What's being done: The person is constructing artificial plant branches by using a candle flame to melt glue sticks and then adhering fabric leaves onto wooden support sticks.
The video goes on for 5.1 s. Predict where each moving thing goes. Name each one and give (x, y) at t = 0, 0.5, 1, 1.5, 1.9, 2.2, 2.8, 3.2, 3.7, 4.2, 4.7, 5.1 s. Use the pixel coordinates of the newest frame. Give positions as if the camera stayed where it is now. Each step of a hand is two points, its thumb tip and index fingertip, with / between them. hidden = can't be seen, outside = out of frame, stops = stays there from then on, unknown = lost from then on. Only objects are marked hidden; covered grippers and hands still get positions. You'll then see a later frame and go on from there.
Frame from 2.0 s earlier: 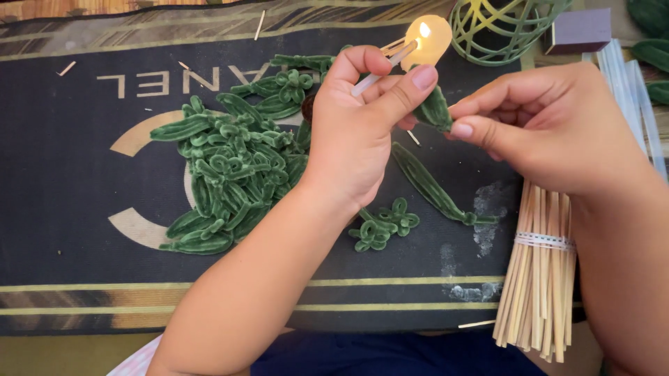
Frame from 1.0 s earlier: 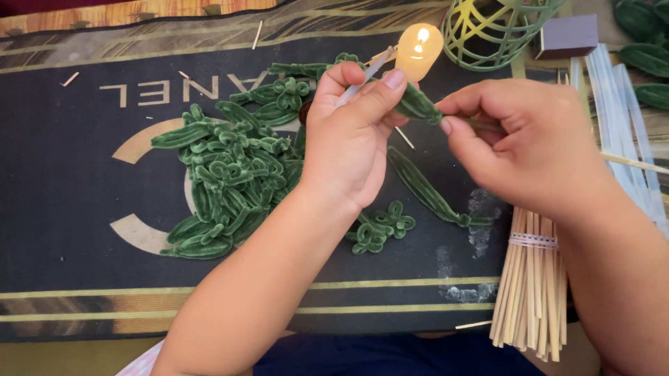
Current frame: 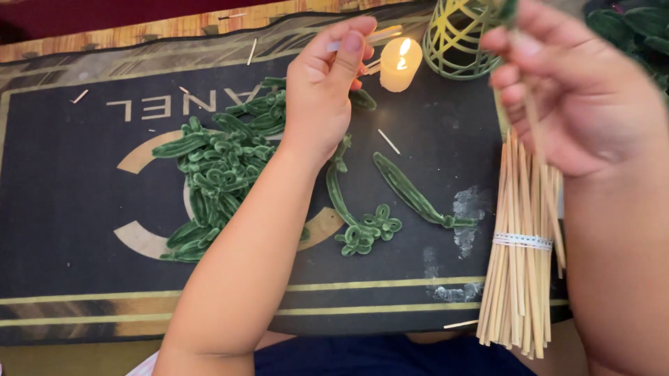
translucent glue stick: (366, 38) (372, 51) (370, 52) (370, 53) (371, 52) (371, 52) (372, 53) (372, 52) (372, 52) (373, 52) (374, 52) (349, 40)
wooden skewer with green leaf tip: (533, 120) (490, 120) (484, 116) (484, 117) (480, 119) (479, 119) (483, 119) (479, 115) (472, 115) (471, 114) (470, 115) (467, 96)
left hand: (356, 35)/(371, 25) (365, 45)/(378, 38) (366, 45)/(378, 40) (366, 46)/(379, 41) (366, 45)/(379, 39) (368, 46)/(380, 39) (369, 46)/(381, 39) (369, 46)/(381, 38) (368, 45)/(380, 38) (369, 45)/(380, 38) (369, 45)/(381, 39) (333, 32)/(354, 28)
right hand: (517, 56)/(515, 17) (474, 78)/(472, 53) (470, 79)/(461, 50) (468, 79)/(458, 52) (466, 80)/(457, 52) (464, 80)/(458, 52) (466, 83)/(467, 70) (476, 101)/(456, 44) (467, 98)/(454, 44) (465, 98)/(451, 49) (466, 96)/(450, 49) (464, 78)/(455, 57)

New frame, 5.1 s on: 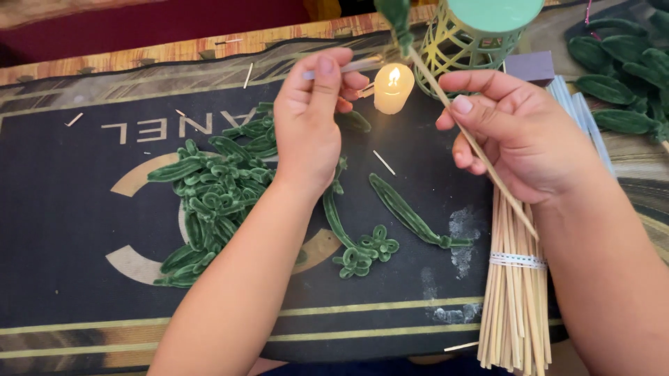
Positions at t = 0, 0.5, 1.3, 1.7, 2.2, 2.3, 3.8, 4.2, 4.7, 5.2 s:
translucent glue stick: (343, 68) (351, 98) (366, 100) (363, 107) (346, 103) (348, 104) (271, 91) (260, 87) (266, 98) (148, 193)
wooden skewer with green leaf tip: (458, 120) (427, 122) (419, 117) (418, 117) (416, 118) (416, 117) (400, 137) (393, 148) (397, 135) (432, 106)
left hand: (328, 62)/(348, 56) (374, 96)/(361, 93) (374, 99)/(371, 101) (378, 104)/(373, 105) (377, 99)/(348, 95) (382, 101)/(352, 98) (344, 90)/(283, 80) (325, 81)/(270, 81) (327, 76)/(281, 78) (223, 231)/(157, 180)
right hand: (455, 104)/(445, 83) (431, 126)/(427, 101) (426, 132)/(430, 102) (423, 132)/(430, 102) (424, 134)/(429, 103) (424, 133)/(431, 102) (412, 159)/(441, 138) (406, 170)/(425, 152) (414, 158)/(432, 136) (439, 127)/(472, 108)

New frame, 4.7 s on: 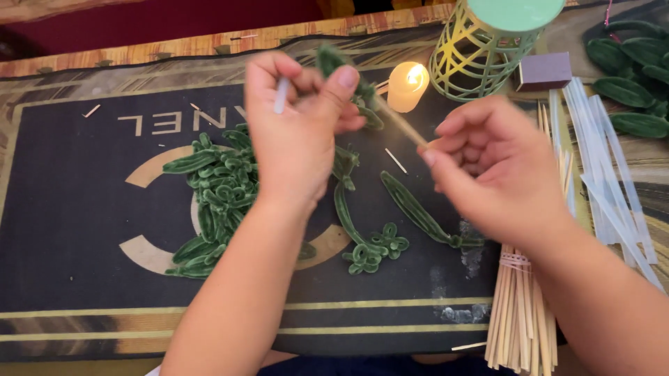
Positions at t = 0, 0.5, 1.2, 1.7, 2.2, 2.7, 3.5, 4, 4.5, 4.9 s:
translucent glue stick: (282, 92) (164, 182) (259, 136) (229, 51) (230, 67) (231, 86) (298, 74) (310, 83) (323, 89) (338, 99)
wooden skewer with green leaf tip: (410, 132) (446, 104) (461, 90) (453, 91) (452, 104) (445, 97) (428, 139) (417, 142) (425, 142) (445, 150)
pile of green fuzzy leaves: (223, 190) (223, 190) (291, 132) (243, 126) stops
green fuzzy leaf: hidden hidden hidden hidden hidden (320, 117) (376, 120) (369, 130) (380, 125) (389, 134)
left hand: (343, 72)/(297, 73) (236, 222)/(173, 170) (312, 169)/(272, 137) (296, 124)/(264, 106) (329, 167)/(347, 144) (295, 115)/(239, 90) (352, 119)/(307, 87) (347, 120)/(322, 97) (351, 121)/(336, 100) (358, 128)/(354, 108)
right hand: (425, 155)/(444, 134) (452, 125)/(486, 106) (467, 106)/(498, 94) (458, 109)/(491, 93) (454, 117)/(477, 95) (466, 115)/(464, 93) (441, 145)/(427, 136) (436, 147)/(421, 140) (437, 148)/(423, 140) (415, 153)/(437, 149)

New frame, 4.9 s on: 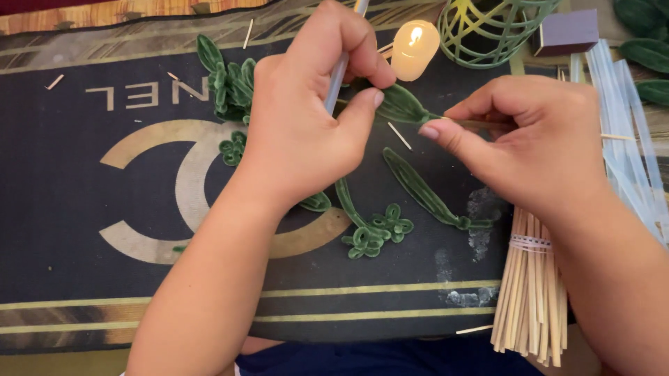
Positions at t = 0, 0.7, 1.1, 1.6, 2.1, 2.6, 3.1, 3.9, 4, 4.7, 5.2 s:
translucent glue stick: (343, 61) (323, 65) (325, 86) (358, 96) (302, 63) (350, 25) (381, 39) stops
wooden skewer with green leaf tip: (465, 123) (424, 153) (420, 152) (421, 158) (439, 143) (578, 107) (513, 96) (501, 102) stops
green fuzzy leaf: (399, 104) (381, 135) (383, 143) (390, 162) (392, 121) (456, 64) outside (515, 3) (516, 3) (513, 7) (512, 8)
left hand: (365, 98)/(362, 72) (363, 116)/(343, 76) (359, 136)/(347, 98) (385, 157)/(359, 113) (372, 89)/(351, 75) (331, 11)/(373, 30) (400, 36)/(406, 33) (404, 41)/(410, 33) stops
right hand: (427, 127)/(451, 122) (415, 150)/(463, 168) (411, 149)/(457, 168) (415, 157)/(446, 159) (423, 144)/(462, 148) (635, 13)/(602, 18) (516, 56)/(520, 46) (500, 56)/(513, 46) stops

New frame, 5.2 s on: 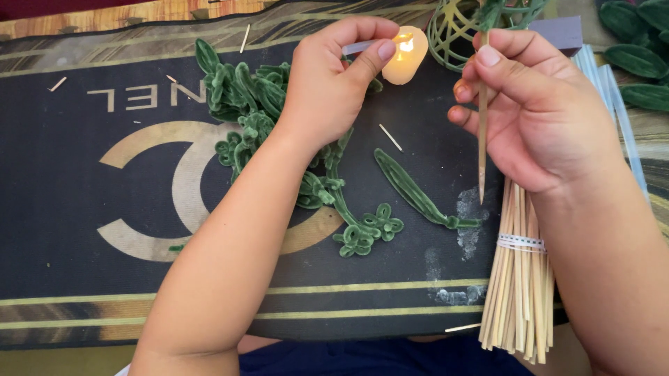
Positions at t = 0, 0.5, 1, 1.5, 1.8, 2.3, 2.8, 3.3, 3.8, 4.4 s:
translucent glue stick: (372, 44) (371, 44) (367, 41) (389, 52) (398, 54) (399, 59) (381, 55) (215, 47) (284, 149) (220, 20)
wooden skewer with green leaf tip: (483, 100) (482, 102) (479, 101) (458, 108) (460, 109) (459, 112) (459, 113) (494, 93) (486, 89) (477, 89)
green fuzzy leaf: (490, 10) (490, 12) (486, 10) (455, 11) (449, 12) (440, 15) (429, 16) (507, 1) outside outside
green fuzzy leaf: hidden hidden hidden hidden hidden hidden hidden hidden (304, 204) (372, 12)
left hand: (390, 44)/(398, 35) (389, 44)/(395, 35) (387, 37)/(393, 28) (404, 51)/(410, 34) (416, 58)/(422, 42) (416, 57)/(418, 56) (386, 34)/(387, 52) (269, 60)/(291, 50) (286, 189)/(285, 197) (366, 45)/(254, 45)
right hand: (480, 54)/(490, 44) (480, 55)/(489, 46) (475, 55)/(486, 46) (449, 75)/(456, 67) (449, 75)/(454, 66) (446, 82)/(450, 65) (446, 86)/(458, 76) (497, 57)/(513, 34) (484, 63)/(493, 38) (472, 69)/(479, 46)

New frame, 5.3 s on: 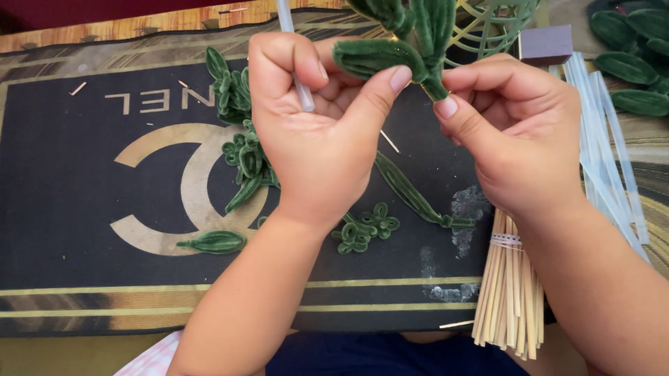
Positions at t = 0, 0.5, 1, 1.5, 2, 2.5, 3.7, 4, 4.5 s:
translucent glue stick: (294, 52) (302, 61) (304, 64) (308, 68) (317, 68) (319, 57) (298, 66) (322, 75) (294, 69)
wooden skewer with green leaf tip: (457, 115) (460, 111) (457, 112) (458, 106) (464, 108) (454, 112) (439, 116) (449, 126) (432, 114)
green fuzzy leaf: (434, 26) (438, 33) (443, 34) (439, 38) (442, 38) (431, 44) (402, 46) (422, 54) (391, 46)
green fuzzy leaf: (376, 59) (379, 65) (375, 69) (384, 75) (387, 79) (381, 89) (353, 94) (376, 108) (351, 96)
left hand: (400, 77)/(314, 80) (403, 81)/(323, 90) (404, 83)/(323, 91) (407, 94)/(329, 98) (413, 95)/(336, 99) (420, 99)/(335, 84) (401, 87)/(315, 89) (421, 101)/(338, 99) (393, 83)/(309, 89)
right hand: (438, 102)/(446, 83) (426, 111)/(454, 91) (460, 85)/(458, 96) (437, 100)/(458, 90) (437, 99)/(466, 99) (428, 105)/(458, 106) (448, 99)/(453, 103) (462, 89)/(470, 90) (434, 103)/(446, 84)

